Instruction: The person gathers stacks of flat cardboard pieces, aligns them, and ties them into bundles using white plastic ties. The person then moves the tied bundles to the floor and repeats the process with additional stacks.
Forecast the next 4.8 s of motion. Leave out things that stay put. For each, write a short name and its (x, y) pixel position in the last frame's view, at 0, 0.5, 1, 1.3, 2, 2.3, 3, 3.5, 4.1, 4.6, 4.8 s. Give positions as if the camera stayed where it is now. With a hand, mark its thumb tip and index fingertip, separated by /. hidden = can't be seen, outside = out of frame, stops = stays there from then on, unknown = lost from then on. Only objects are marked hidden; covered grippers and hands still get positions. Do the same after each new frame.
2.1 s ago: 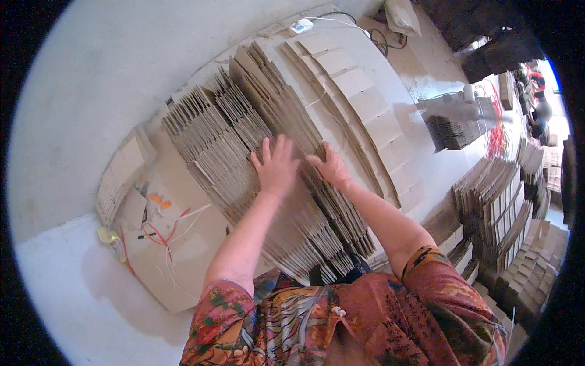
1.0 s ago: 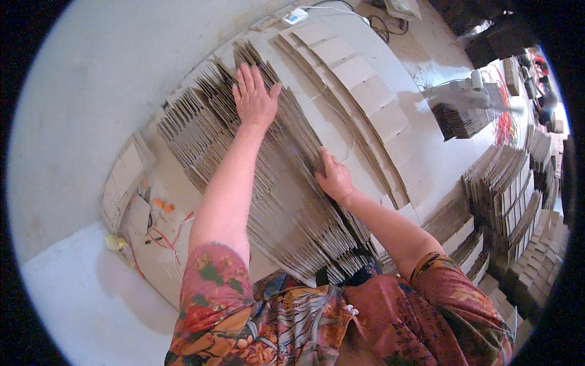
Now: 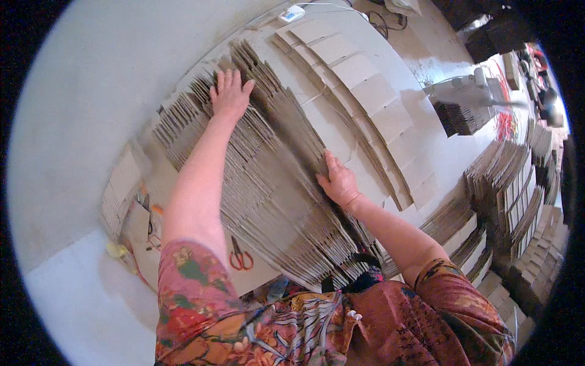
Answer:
large stack of flat cardboard pieces: (268, 172) (263, 177) (268, 177) (268, 176) (271, 171) (270, 172) (270, 172) (268, 174) (266, 179) (264, 184) (265, 185)
left hand: (251, 83)/(235, 70) (257, 121)/(238, 98) (257, 119)/(243, 100) (253, 120)/(240, 105) (253, 123)/(244, 114) (252, 123)/(244, 115) (251, 124)/(243, 113) stops
right hand: (322, 175)/(329, 151) (313, 180)/(319, 155) (313, 173)/(324, 145) (321, 167)/(333, 140) (326, 170)/(336, 138) (331, 168)/(340, 137) (336, 162)/(341, 129) (340, 168)/(340, 139) (324, 186)/(316, 173) (340, 158)/(341, 150) (339, 163)/(339, 154)

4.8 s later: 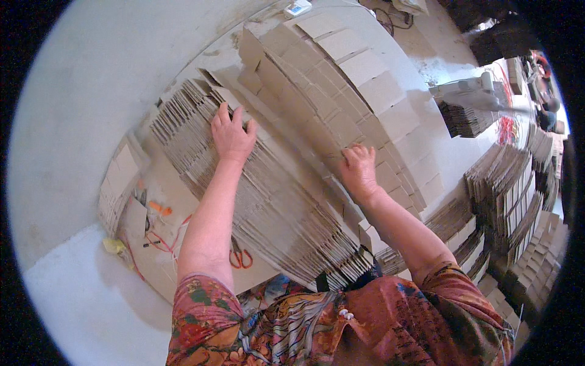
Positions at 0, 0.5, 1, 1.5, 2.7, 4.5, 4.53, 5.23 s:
large stack of flat cardboard pieces: (265, 185) (271, 187) (269, 183) (268, 170) (119, 64) (266, 170) (273, 172) (283, 184)
left hand: (250, 122)/(239, 108) (248, 121)/(238, 108) (249, 120)/(239, 108) (214, 153)/(191, 142) (143, 286)/(143, 231) (213, 197)/(235, 181) (218, 197)/(234, 183) (241, 186)/(222, 182)
right hand: (341, 163)/(342, 153) (351, 148)/(361, 131) (346, 139)/(361, 133) (309, 176)/(321, 144) (439, 135)/(360, 108) (304, 122)/(303, 121) (303, 128)/(304, 123) (306, 140)/(315, 137)

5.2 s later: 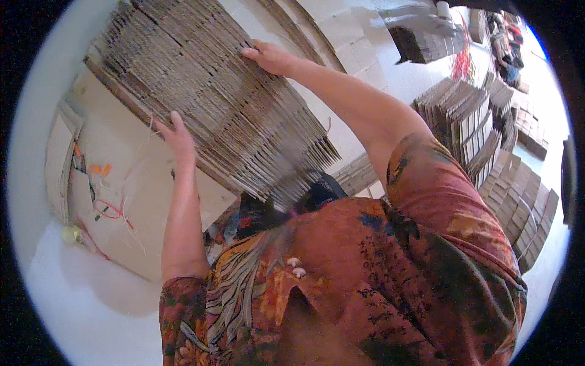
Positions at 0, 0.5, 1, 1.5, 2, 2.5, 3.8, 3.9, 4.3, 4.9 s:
large stack of flat cardboard pieces: (219, 101) (215, 92) (206, 82) (195, 86) (201, 82) (194, 91) (187, 94) stops
left hand: (174, 112)/(155, 115) (170, 116)/(157, 115) (173, 125)/(163, 121) (164, 99)/(141, 87) (169, 116)/(157, 119) (160, 89)/(130, 84) (118, 91)/(107, 72) (118, 89)/(108, 74) (122, 77)/(109, 62) (126, 68)/(113, 52)
right hand: (241, 51)/(251, 49) (240, 65)/(250, 55) (248, 73)/(256, 65) (242, 75)/(247, 45) (238, 70)/(242, 37) (226, 82)/(246, 38) stops

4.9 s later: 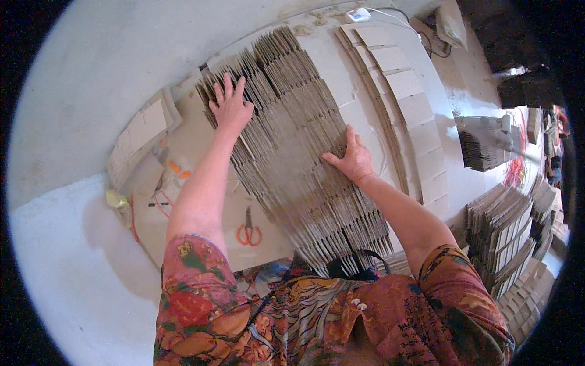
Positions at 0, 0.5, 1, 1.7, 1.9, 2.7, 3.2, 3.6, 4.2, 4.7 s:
large stack of flat cardboard pieces: (292, 151) (293, 150) (292, 151) (294, 149) (294, 149) (295, 149) (296, 149) (295, 150) (306, 159) (307, 162)
small batch of flat cardboard pieces: hidden hidden hidden hidden hidden hidden hidden (335, 117) (341, 127) (353, 140)
left hand: (245, 103)/(238, 81) (252, 98)/(241, 79) (256, 93)/(242, 77) (269, 87)/(255, 67) (269, 85)/(264, 65) (278, 75)/(271, 59) (284, 74)/(280, 55) (295, 71)/(277, 54) (304, 81)/(285, 59) (298, 80)/(282, 57)
right hand: (326, 156)/(352, 125) (327, 156)/(352, 127) (327, 157)/(352, 127) (327, 157)/(352, 126) (327, 156)/(352, 126) (328, 155)/(352, 126) (327, 156)/(351, 127) (328, 156)/(351, 127) (334, 149)/(350, 128) (356, 152)/(357, 144)

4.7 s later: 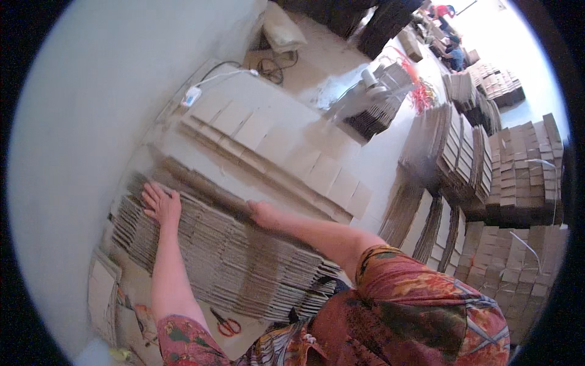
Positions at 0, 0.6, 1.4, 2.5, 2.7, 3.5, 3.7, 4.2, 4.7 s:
large stack of flat cardboard pieces: (219, 252) (218, 252) (216, 252) (216, 243) (217, 248) (211, 244) (212, 245) (218, 248) (208, 250)
small batch of flat cardboard pieces: (242, 209) (267, 156) stops
white plastic tie: hidden hidden (178, 304) (178, 304) (178, 304) (213, 165) (225, 165) (227, 182) (183, 271)
right hand: (251, 217)/(248, 209) (285, 177)/(287, 159) (224, 223)/(223, 214) (232, 214)/(234, 210) (230, 215)/(230, 209) (219, 170)/(221, 171) (221, 173)/(220, 176) (231, 192)/(231, 194) (181, 274)/(174, 274)

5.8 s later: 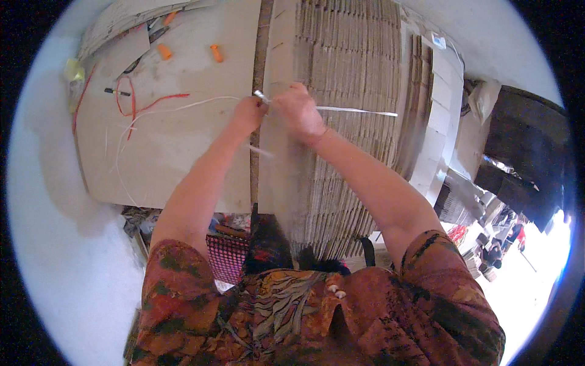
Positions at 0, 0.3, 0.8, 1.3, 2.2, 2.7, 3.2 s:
white plastic tie: (329, 109) (314, 95) (311, 95) (313, 93) (332, 97) (330, 95) (302, 92)
left hand: (262, 106)/(263, 103) (264, 105)/(268, 105) (245, 102)/(249, 109) (252, 96)/(261, 90) (245, 87)/(252, 92) (264, 71)/(268, 73) (276, 80)/(277, 86)
right hand: (276, 106)/(274, 104) (255, 101)/(255, 101) (255, 102)/(254, 102) (264, 103)/(258, 103) (281, 88)/(279, 89) (286, 77)/(279, 84) (303, 59)/(298, 63)

